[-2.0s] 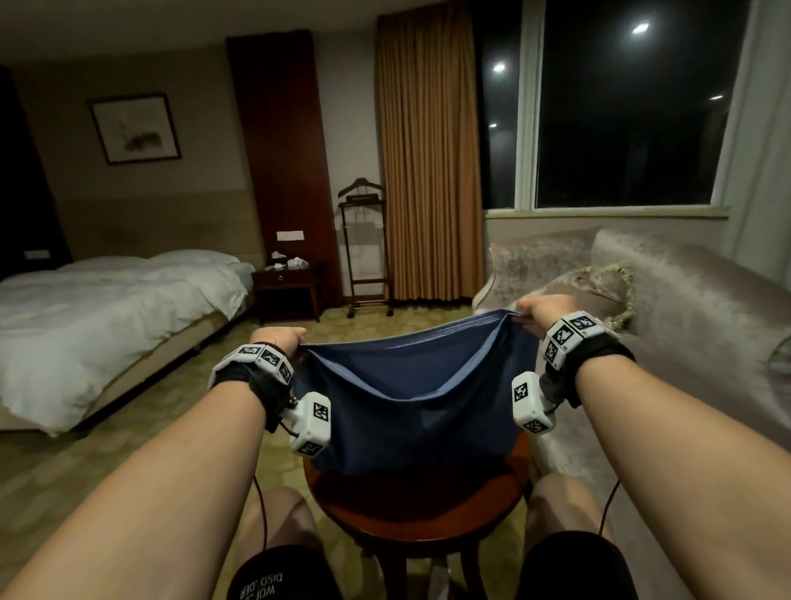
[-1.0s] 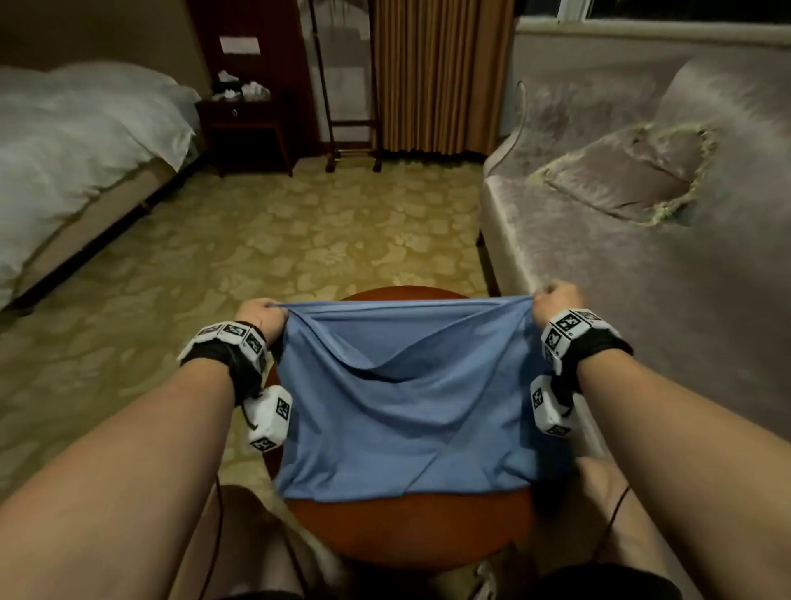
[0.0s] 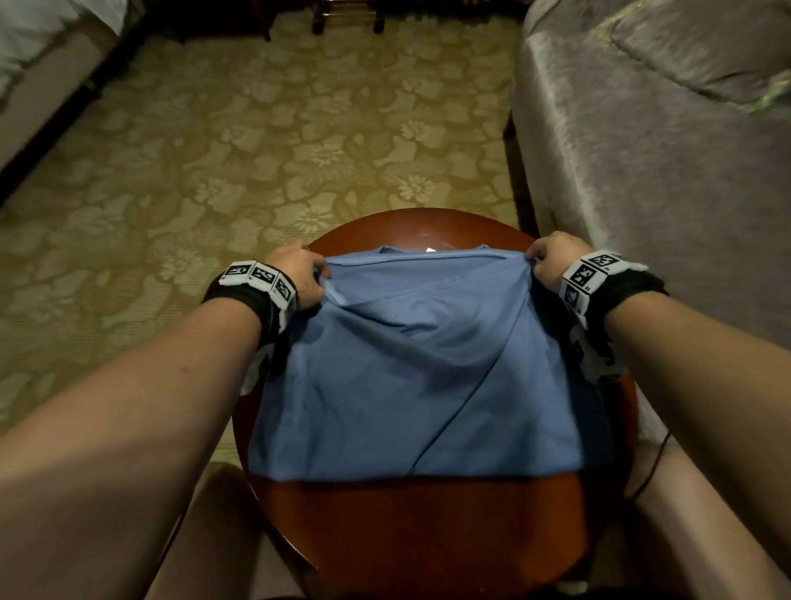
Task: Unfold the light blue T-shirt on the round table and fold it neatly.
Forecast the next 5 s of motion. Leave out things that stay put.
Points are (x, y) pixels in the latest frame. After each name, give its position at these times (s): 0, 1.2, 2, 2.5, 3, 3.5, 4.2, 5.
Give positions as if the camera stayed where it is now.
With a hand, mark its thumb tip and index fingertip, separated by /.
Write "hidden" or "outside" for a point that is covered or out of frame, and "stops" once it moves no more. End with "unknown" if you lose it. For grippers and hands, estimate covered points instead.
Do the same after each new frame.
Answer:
light blue T-shirt: (423, 365) (422, 367) (422, 344) (421, 343) (426, 343) (425, 350) (424, 352) (427, 359)
left hand: (315, 282)/(329, 277) (301, 240)/(293, 256) (289, 247)/(276, 238) (352, 384)/(331, 345) (380, 404)/(327, 355) (373, 409)/(321, 358) (369, 412)/(319, 356) (364, 411)/(318, 356)
right hand: (537, 265)/(526, 259) (549, 243)/(549, 250) (559, 251)/(560, 248) (532, 393)/(555, 388) (586, 386)/(606, 391) (556, 407)/(594, 385) (552, 377)/(569, 374) (569, 407)/(594, 416)

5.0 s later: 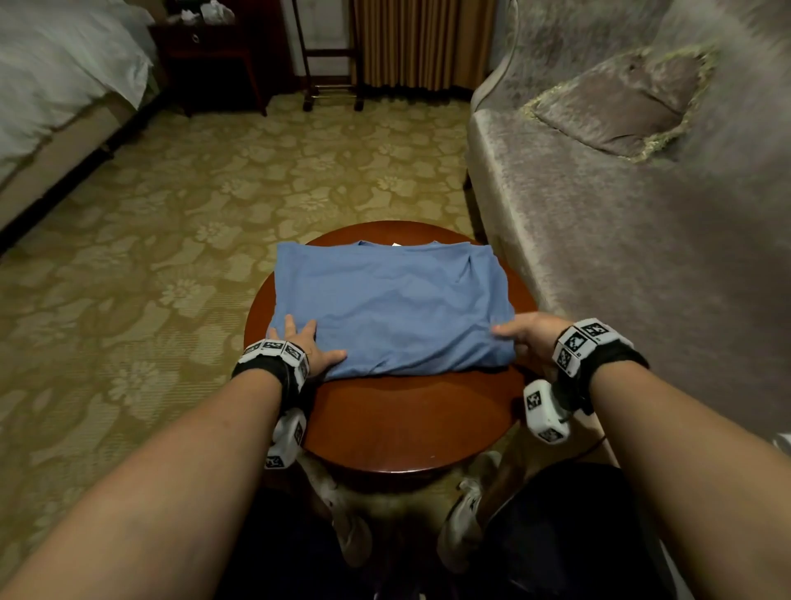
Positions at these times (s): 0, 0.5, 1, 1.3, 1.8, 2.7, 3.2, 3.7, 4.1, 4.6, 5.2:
light blue T-shirt: (392, 309) (394, 315) (391, 315) (390, 312) (388, 310) (411, 310) (450, 309) (435, 313) (398, 307) stops
left hand: (346, 353)/(311, 321) (334, 350)/(300, 312) (346, 354)/(294, 324) (319, 320)/(273, 304) (314, 307)/(276, 285) (373, 283)/(367, 262) (418, 312)/(404, 302) (391, 331)/(389, 306) (327, 299)/(330, 275) (358, 325)/(346, 264) (391, 347)/(345, 299)
right hand: (492, 335)/(507, 336) (511, 323)/(520, 303) (450, 382)/(477, 322) (415, 331)/(443, 293) (408, 356)/(435, 299) (471, 298)/(465, 319) (463, 306)/(463, 321) (454, 279)/(446, 273) (455, 287)/(474, 259) (428, 304)/(464, 286) (422, 327)/(463, 291)

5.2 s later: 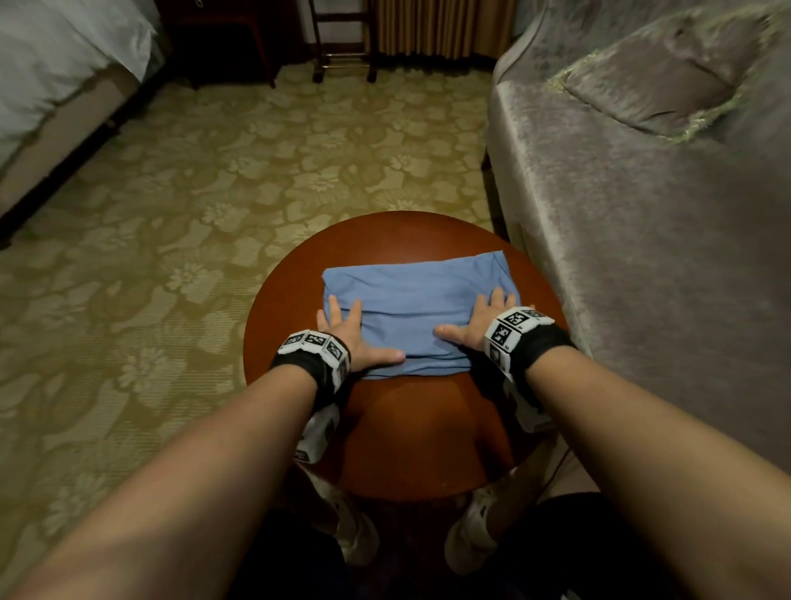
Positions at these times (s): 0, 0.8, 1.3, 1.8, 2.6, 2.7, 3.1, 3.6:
light blue T-shirt: (414, 314) (403, 313) (453, 319) (458, 308) (597, 284) (699, 269) outside outside
left hand: (401, 356)/(353, 300) (345, 276)/(335, 258) (427, 293)/(399, 280) (445, 292)/(425, 286) (582, 246)/(553, 218) (698, 226)/(662, 199) outside outside
right hand: (435, 334)/(481, 293) (452, 310)/(451, 323) (466, 270)/(467, 292) (473, 306)/(484, 307) (691, 195)/(719, 182) outside unknown

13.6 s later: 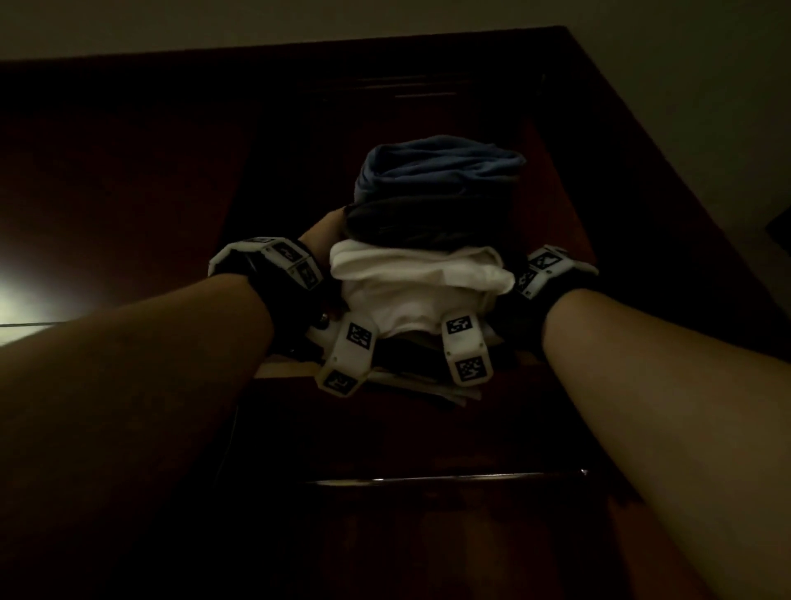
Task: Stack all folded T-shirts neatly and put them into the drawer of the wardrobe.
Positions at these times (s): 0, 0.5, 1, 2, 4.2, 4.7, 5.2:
light blue T-shirt: hidden (440, 186) (414, 190) (378, 193) hidden hidden (471, 278)
stack of folded T-shirts: hidden (385, 306) (388, 296) (351, 286) (478, 307) (478, 314) (477, 320)

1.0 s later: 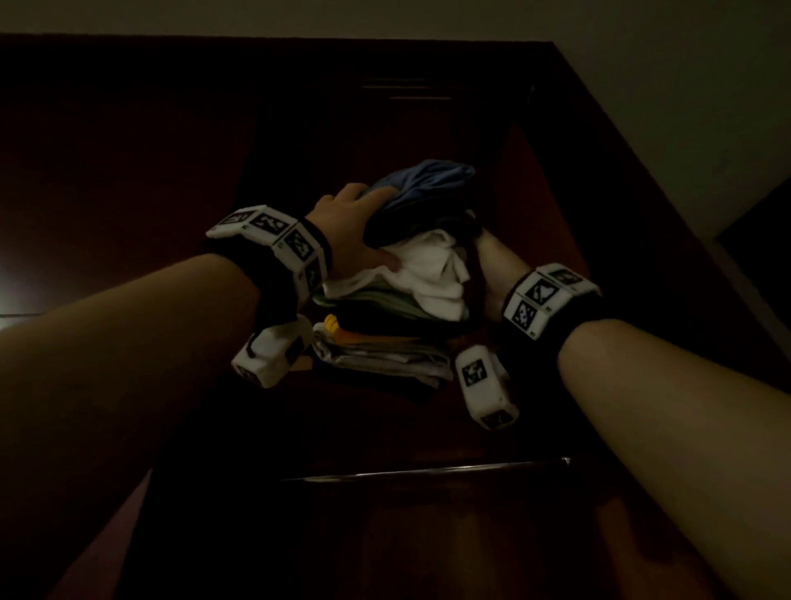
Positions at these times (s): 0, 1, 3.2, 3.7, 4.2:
light blue T-shirt: (424, 188) (389, 190) hidden hidden (467, 276)
stack of folded T-shirts: (395, 291) (359, 280) (472, 304) (472, 310) (471, 316)
left hand: (403, 263)/(394, 187) (379, 206)/(354, 225) (481, 259)/(463, 230) unknown
right hand: (453, 223)/(443, 234) (359, 300)/(383, 241) (482, 251)/(486, 246) unknown

